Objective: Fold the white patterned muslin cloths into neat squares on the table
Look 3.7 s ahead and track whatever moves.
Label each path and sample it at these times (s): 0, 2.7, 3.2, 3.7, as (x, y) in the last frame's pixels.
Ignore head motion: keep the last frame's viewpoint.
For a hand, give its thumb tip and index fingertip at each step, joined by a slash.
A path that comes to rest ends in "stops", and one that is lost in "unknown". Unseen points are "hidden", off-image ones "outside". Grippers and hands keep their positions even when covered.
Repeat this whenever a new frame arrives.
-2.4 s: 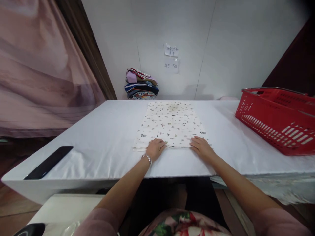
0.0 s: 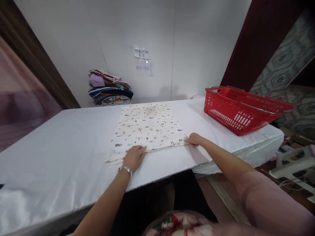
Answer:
left hand: (145, 152)/(146, 149) (111, 159)/(110, 163) (113, 163)/(109, 166) (114, 163)/(111, 167)

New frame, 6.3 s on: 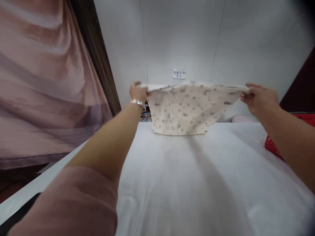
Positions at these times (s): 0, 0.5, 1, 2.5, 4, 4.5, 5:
white patterned muslin cloth: (185, 108) (186, 145) (190, 166) (191, 170) (192, 169) (192, 169) (190, 167)
left hand: (148, 86)/(145, 81) (144, 158)/(139, 149) (139, 204)/(134, 187) (177, 215)/(180, 212) (187, 219)/(186, 216) (186, 212)/(185, 213) (184, 208)/(184, 205)
right hand: (243, 87)/(234, 93) (238, 163)/(234, 160) (261, 211)/(253, 205) (208, 220)/(201, 215) (208, 223)/(202, 218) (206, 224)/(201, 217) (207, 215)/(200, 209)

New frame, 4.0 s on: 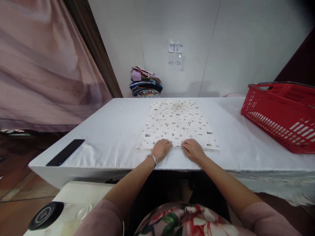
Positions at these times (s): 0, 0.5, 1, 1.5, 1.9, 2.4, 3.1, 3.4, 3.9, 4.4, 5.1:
right hand: (184, 147)/(181, 147) (182, 148)/(181, 146) (184, 144)/(181, 143) (184, 148)/(181, 148) (183, 148)/(181, 147) (185, 143)/(181, 140) (184, 142)/(181, 141) (184, 144)/(181, 144) (185, 144)/(183, 144) (182, 147)/(179, 140) (178, 147)/(176, 146)

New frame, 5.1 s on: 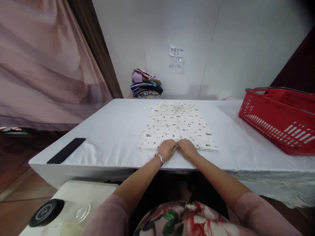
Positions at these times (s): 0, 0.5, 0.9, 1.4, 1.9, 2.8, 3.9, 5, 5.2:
left hand: (175, 147)/(176, 148) (162, 150)/(163, 148) (163, 146)/(164, 147) (162, 147)/(164, 148) (163, 148)/(163, 148) (158, 149)/(161, 149) (160, 149)/(162, 148) (160, 148)/(162, 148) (164, 149)/(165, 148)
right hand: (178, 148)/(177, 146) (178, 147)/(176, 146) (178, 147)/(177, 146) (178, 147)/(176, 146) (178, 147)/(176, 146) (177, 148)/(176, 147) (169, 148)/(167, 146) stops

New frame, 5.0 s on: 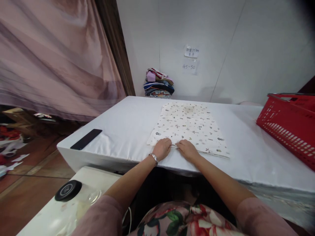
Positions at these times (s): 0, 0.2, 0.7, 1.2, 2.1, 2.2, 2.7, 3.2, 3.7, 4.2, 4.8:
left hand: (169, 147)/(171, 147) (172, 148)/(174, 147) (169, 149)/(169, 146) (169, 148)/(169, 149) (167, 147)/(167, 149) (166, 147)/(167, 148) (164, 148)/(166, 147) (163, 147)/(163, 148) (156, 147)/(157, 145) (151, 147)/(155, 147) (146, 148)/(148, 147)
right hand: (177, 148)/(175, 145) (177, 148)/(175, 146) (177, 148)/(176, 147) (178, 146)/(175, 144) (174, 149)/(172, 144) (173, 148)/(171, 143) (173, 147)/(172, 147) (167, 147)/(165, 146) (166, 146)/(166, 145) (165, 147)/(164, 146) (162, 147)/(161, 147)

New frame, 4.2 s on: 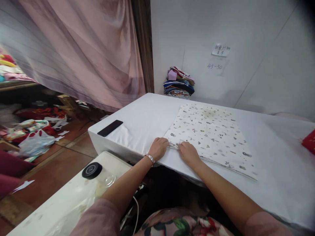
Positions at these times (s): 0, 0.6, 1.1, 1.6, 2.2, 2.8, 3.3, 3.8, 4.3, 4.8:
left hand: (165, 146)/(169, 147) (161, 146)/(162, 146) (165, 145)/(166, 146) (167, 147)/(169, 146) (170, 146)/(169, 147) (169, 143)/(169, 145) (170, 145)/(170, 146) (173, 147)/(175, 147) (171, 146)/(174, 144) (167, 143)/(170, 143)
right hand: (180, 149)/(178, 148) (176, 149)/(175, 148) (173, 150)/(175, 149) (177, 147)/(174, 148) (178, 147)/(175, 147) (183, 150)/(178, 146) stops

